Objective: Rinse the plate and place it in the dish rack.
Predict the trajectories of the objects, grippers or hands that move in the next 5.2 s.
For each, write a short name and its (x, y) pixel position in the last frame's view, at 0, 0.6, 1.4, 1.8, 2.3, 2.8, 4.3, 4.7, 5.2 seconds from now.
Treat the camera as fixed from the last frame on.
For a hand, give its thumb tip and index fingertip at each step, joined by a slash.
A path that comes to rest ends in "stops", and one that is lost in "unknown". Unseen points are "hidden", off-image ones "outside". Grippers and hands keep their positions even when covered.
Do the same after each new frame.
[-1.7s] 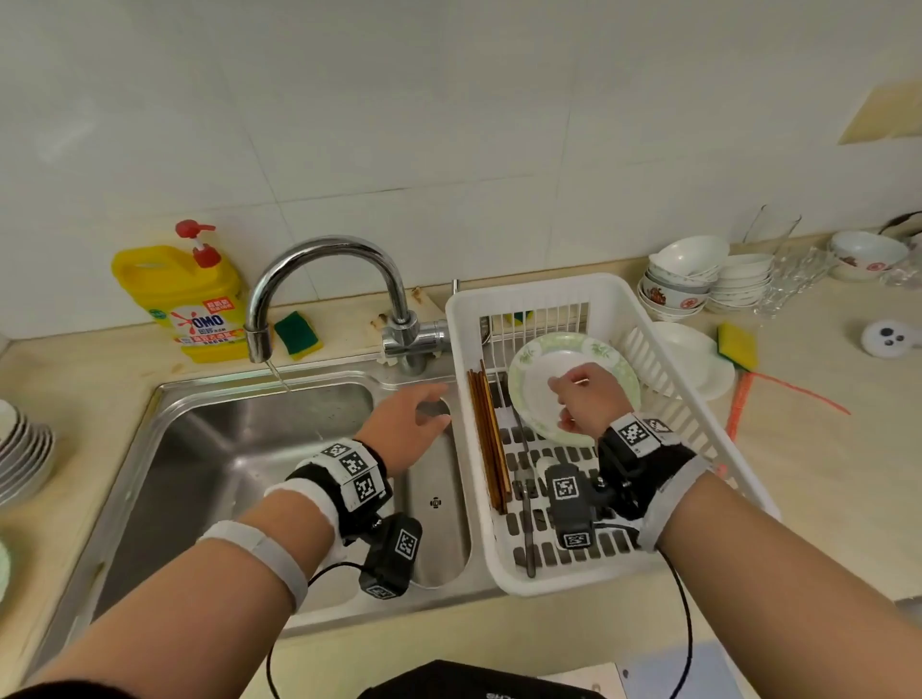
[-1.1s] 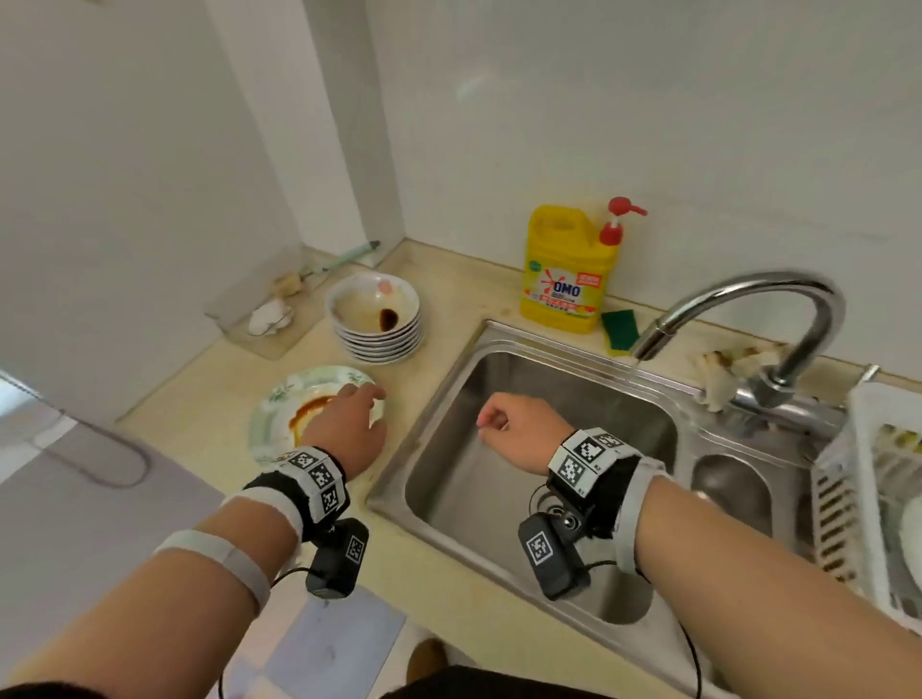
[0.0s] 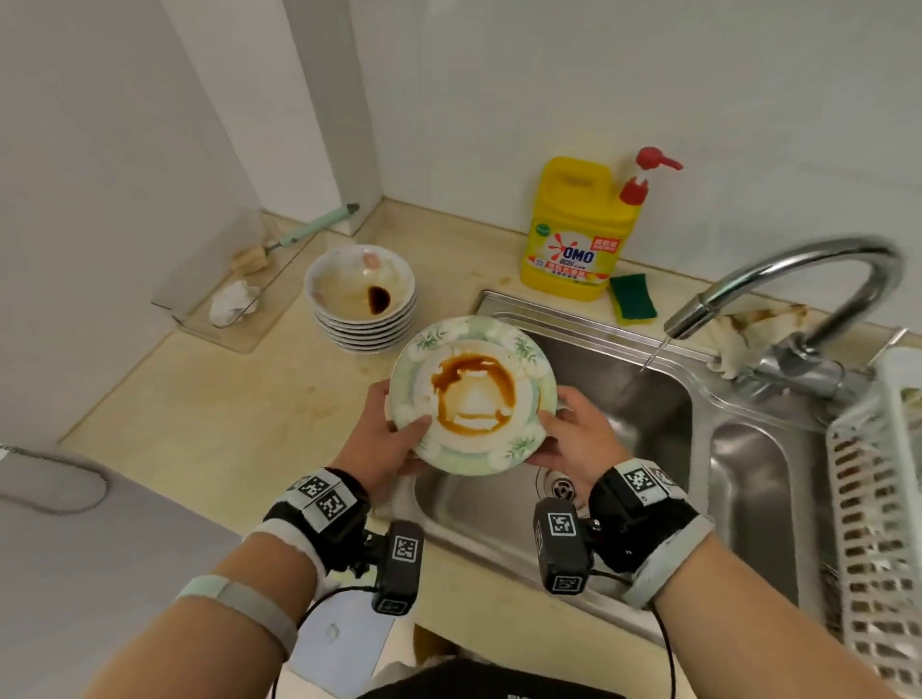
white plate with green floral rim: (473, 395) (589, 349) (590, 318) (584, 321) (593, 323) (600, 319) (602, 345) (602, 353) (595, 367)
left hand: (430, 418)/(413, 391) (499, 362)/(504, 341) (498, 325)/(505, 301) (502, 331)/(516, 320) (519, 340)/(531, 330) (532, 337)/(544, 320) (547, 314)/(555, 348) (546, 325)/(551, 350) (533, 362)/(540, 355)
right hand: (539, 415)/(534, 396) (646, 433)/(632, 420) (658, 417)/(645, 411) (656, 425)/(645, 419) (635, 370)/(635, 374) (635, 374)/(632, 366) (644, 336)/(647, 390) (640, 353)/(643, 393) (642, 372)/(634, 394)

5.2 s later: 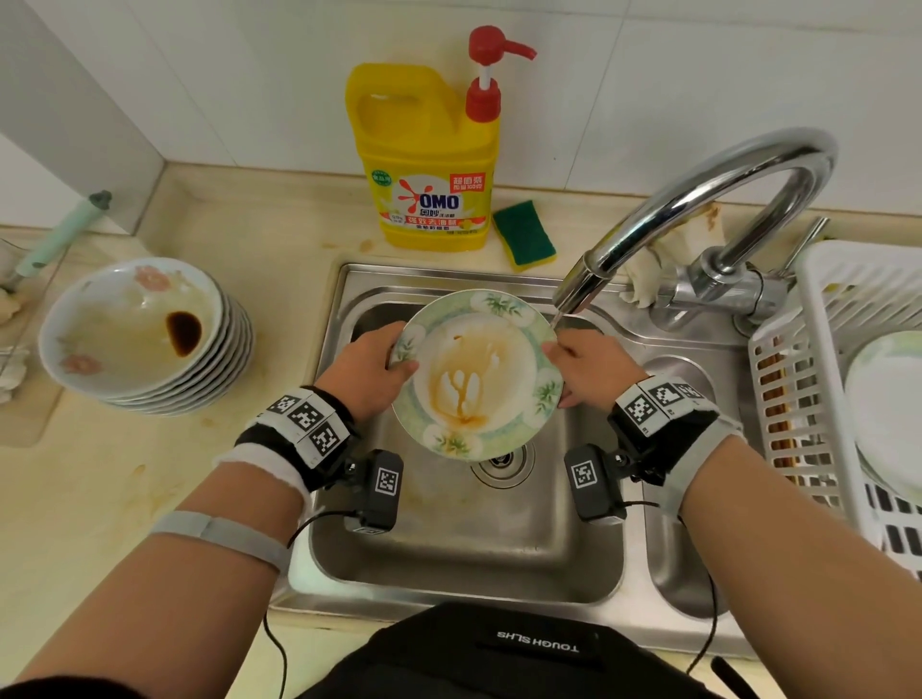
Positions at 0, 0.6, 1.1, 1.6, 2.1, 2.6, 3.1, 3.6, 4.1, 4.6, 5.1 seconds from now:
left hand: (415, 360)/(422, 347) (424, 366)/(433, 353) (422, 362)/(429, 355) (419, 369)/(425, 357) (415, 360)/(425, 341) (415, 353)/(425, 348) (422, 356)/(432, 352) (427, 349)/(435, 356) (435, 349)/(445, 357) (429, 360)/(422, 366) (429, 368)/(436, 348)
right hand: (546, 337)/(543, 360) (547, 346)/(556, 371) (533, 343)/(539, 367) (544, 329)/(564, 368) (548, 336)/(542, 343) (539, 346)/(541, 362) (537, 346)/(551, 372) (538, 362)/(549, 385) (536, 352)/(560, 378) (539, 352)/(567, 393) (541, 345)/(551, 370)

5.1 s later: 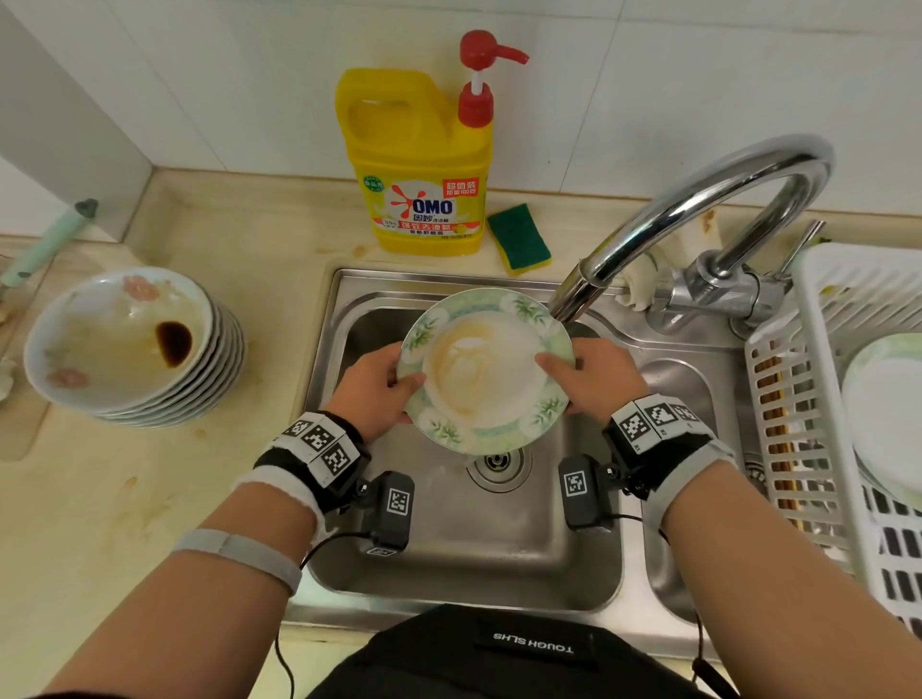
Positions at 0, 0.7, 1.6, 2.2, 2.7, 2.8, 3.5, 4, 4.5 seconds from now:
white plate with green floral rim: (486, 370) (495, 378) (498, 386) (492, 383) (492, 378) (490, 382) (490, 390) stops
left hand: (424, 375)/(431, 355) (430, 370)/(442, 358) (435, 360)/(434, 369) (433, 377)/(432, 361) (436, 383)/(438, 372) (435, 379)/(438, 368) (436, 375)/(440, 368) (437, 369)/(440, 368) (441, 366)/(435, 373)
right hand: (537, 351)/(547, 376) (525, 346)/(556, 380) (523, 345)/(562, 381) (528, 354)/(545, 373) (532, 370)/(546, 377) (530, 357)/(550, 377) (523, 364)/(550, 381) (527, 375)/(545, 380) (532, 371)/(546, 377)

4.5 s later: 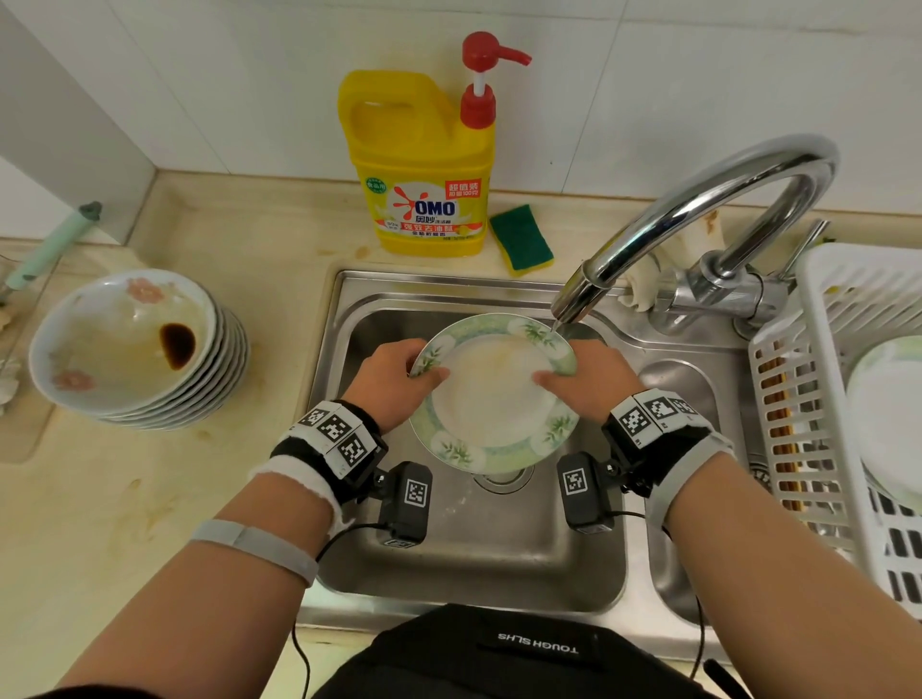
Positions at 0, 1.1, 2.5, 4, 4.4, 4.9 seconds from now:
white plate with green floral rim: (494, 393) (492, 388) (493, 387) (496, 390) (495, 384) (494, 371)
left hand: (443, 367)/(437, 375) (440, 382)/(443, 377) (443, 371)/(444, 364) (447, 397)/(444, 376) (442, 386)/(444, 381) (438, 381)/(441, 361)
right hand: (535, 372)/(548, 378) (525, 345)/(561, 385) (524, 346)/(562, 382) (531, 350)/(549, 378) (528, 348)/(550, 376) (557, 338)/(554, 363)

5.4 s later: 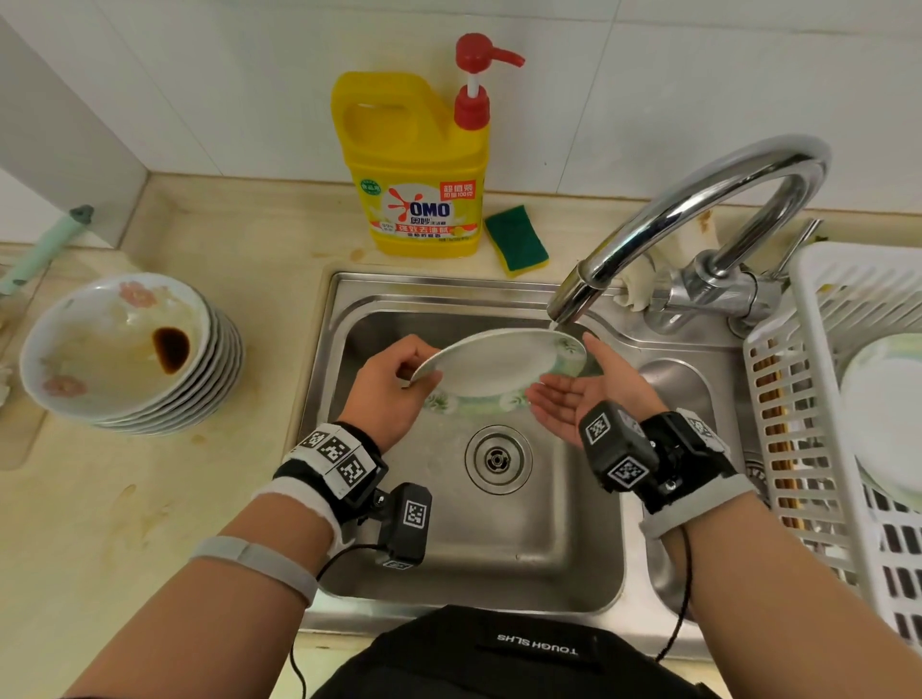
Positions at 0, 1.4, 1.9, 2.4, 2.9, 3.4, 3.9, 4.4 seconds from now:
left hand: (437, 374)/(441, 372) (461, 380)/(437, 352) (480, 380)/(450, 351) (477, 380)/(449, 352) (464, 375)/(442, 346) (473, 380)/(447, 352) (475, 389)/(449, 362) (454, 343)/(458, 343)
right hand: (576, 335)/(539, 380) (506, 390)/(579, 321) (543, 320)/(579, 307) (506, 337)/(577, 313) (495, 387)/(552, 325) (542, 317)/(566, 307) (493, 355)/(553, 308) (496, 326)/(535, 304)

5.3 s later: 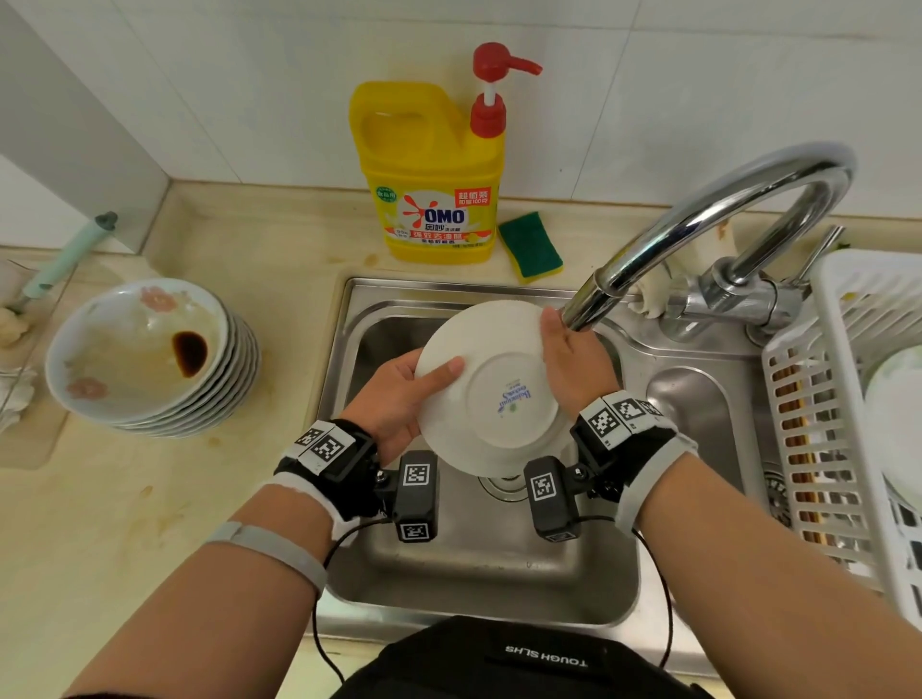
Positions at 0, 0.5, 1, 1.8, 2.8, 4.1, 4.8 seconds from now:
white plate with green floral rim: (498, 388) (502, 390) (489, 366) (488, 356) (560, 373) (506, 372) (506, 390)
left hand: (456, 360)/(462, 352) (463, 370)/(462, 353) (441, 353)/(445, 342) (439, 351)/(433, 344) (497, 360)/(508, 359) (432, 325)/(445, 341) (453, 409)/(443, 367)
right hand: (549, 309)/(548, 353) (554, 313)/(553, 338) (547, 314)/(548, 340) (542, 316)/(550, 326) (625, 324)/(620, 344) (585, 327)/(565, 335) (572, 418)/(581, 335)

